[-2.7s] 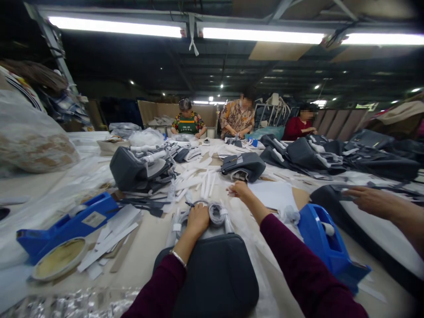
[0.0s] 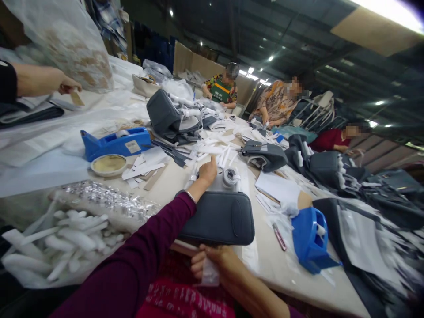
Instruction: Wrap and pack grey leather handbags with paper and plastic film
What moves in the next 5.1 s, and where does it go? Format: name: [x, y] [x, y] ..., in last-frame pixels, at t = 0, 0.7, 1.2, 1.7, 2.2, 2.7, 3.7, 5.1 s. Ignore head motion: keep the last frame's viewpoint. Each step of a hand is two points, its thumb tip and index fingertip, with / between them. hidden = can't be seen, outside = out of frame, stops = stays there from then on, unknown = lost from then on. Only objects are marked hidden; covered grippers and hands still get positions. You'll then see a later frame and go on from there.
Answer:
long translucent wrapping strip: hidden [219, 175] [216, 173] [218, 183] [212, 216] [210, 215] [211, 219] [209, 221]
left hand: [213, 167]/[211, 159] [213, 170]/[219, 165] [209, 164]/[214, 163] unknown

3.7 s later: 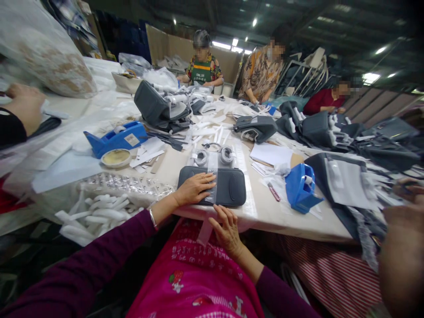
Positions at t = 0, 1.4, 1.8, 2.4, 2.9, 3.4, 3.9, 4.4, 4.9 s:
piece of clear tape: hidden hidden hidden hidden hidden [318, 200] [230, 173] [210, 168] [211, 169]
left hand: [210, 195]/[219, 186] [204, 190]/[212, 174] [209, 195]/[214, 178] [211, 190]/[219, 177] [212, 192]/[219, 177] [213, 192]/[221, 176] [212, 195]/[216, 178] stops
right hand: [217, 225]/[209, 222] [214, 164]/[214, 169] [214, 164]/[214, 168] [332, 174]/[326, 172] [325, 183]/[324, 183] [317, 205]/[314, 208] [235, 170]/[237, 176] [211, 160]/[213, 163] [212, 162]/[212, 162]

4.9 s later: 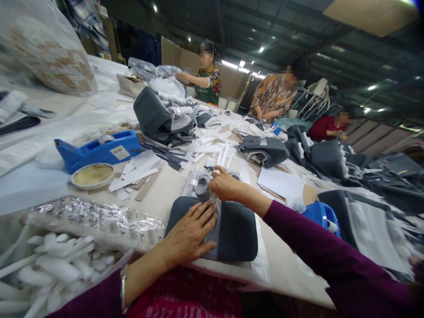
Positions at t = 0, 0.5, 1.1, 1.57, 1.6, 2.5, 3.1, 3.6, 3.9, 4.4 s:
grey leather handbag: [213, 221] [213, 221] [213, 221] [214, 219] [215, 220] [209, 225] [206, 229] [209, 235] [199, 233] [214, 233]
long translucent wrapping strip: [213, 227] [214, 223] [214, 219] [212, 225] [213, 226] [208, 229] [205, 231] [206, 241] [200, 238] [215, 240]
piece of clear tape: [214, 202] [216, 206] [215, 203] [214, 205] [214, 206] [210, 207] [208, 208] [209, 214] [206, 210] hidden
left hand: [215, 245]/[220, 219] [215, 246]/[220, 218] [208, 239]/[213, 223] [190, 215]/[181, 194] [190, 216]/[181, 195] unknown
right hand: [216, 192]/[216, 192] [226, 193]/[216, 190] [226, 232]/[214, 221] [245, 212]/[244, 202] [245, 212]/[244, 202] [226, 173]/[223, 171] [247, 222]/[248, 217] [241, 234]/[234, 228] [237, 237]/[235, 222] [258, 247]/[249, 227]

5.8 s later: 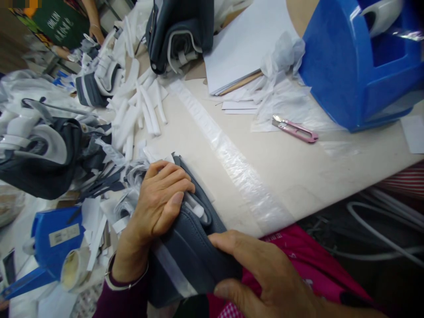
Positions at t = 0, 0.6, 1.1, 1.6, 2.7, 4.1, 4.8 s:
grey leather handbag: [182, 243] [161, 227] [157, 215] [165, 209] [173, 246] [171, 258] [167, 262]
long translucent wrapping strip: [171, 268] [149, 223] [140, 206] [155, 198] [161, 279] [160, 290] [158, 287]
curved white paper sheet: hidden hidden hidden [107, 147] [242, 212] [226, 222] [191, 195]
left hand: [185, 193]/[197, 196] [197, 197]/[191, 204] [203, 193]/[188, 199] [201, 190]/[194, 197] [182, 193]/[190, 199] [187, 204]/[192, 202] [188, 201]/[199, 194]

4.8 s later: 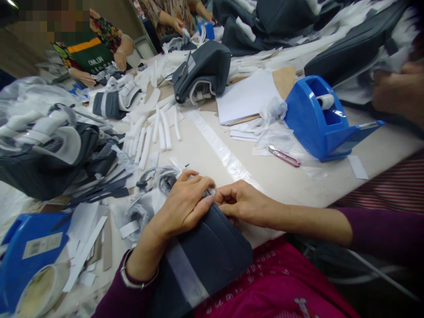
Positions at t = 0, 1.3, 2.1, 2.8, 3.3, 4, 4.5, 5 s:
grey leather handbag: [192, 252] [202, 249] [168, 267] [179, 206] [184, 186] [185, 234] [168, 273] [159, 276]
long translucent wrapping strip: [185, 274] [200, 253] [175, 280] hidden hidden hidden [183, 295] [173, 301]
curved white paper sheet: hidden hidden hidden hidden [106, 131] outside [162, 297] [177, 279]
left hand: [213, 198]/[217, 196] [147, 279]/[133, 250] [167, 296]/[153, 273] unknown
right hand: [219, 213]/[224, 215] [205, 204]/[214, 166] [125, 258]/[150, 243] [140, 253]/[157, 239] [148, 244]/[161, 228] [135, 250]/[156, 231] [111, 253]/[148, 241] [114, 247]/[143, 245]

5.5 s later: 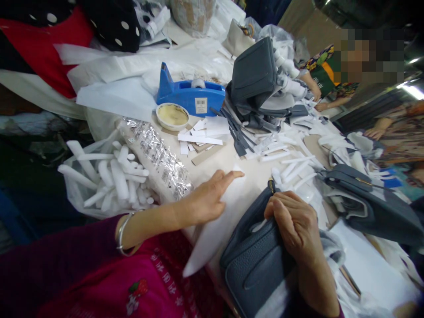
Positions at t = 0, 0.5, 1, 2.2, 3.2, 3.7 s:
grey leather handbag: [275, 267] [280, 272] [272, 273] [272, 287] [270, 277] [274, 278]
long translucent wrapping strip: [278, 299] [282, 301] [269, 300] [270, 308] [269, 298] [274, 278]
curved white paper sheet: [215, 225] [228, 221] hidden [242, 208] [237, 209] hidden
left hand: [223, 207]/[245, 178] [245, 209]/[270, 192] unknown
right hand: [277, 205]/[272, 222] [279, 206]/[276, 225] [261, 198]/[262, 217] [254, 203]/[252, 212] [241, 198]/[248, 217] outside

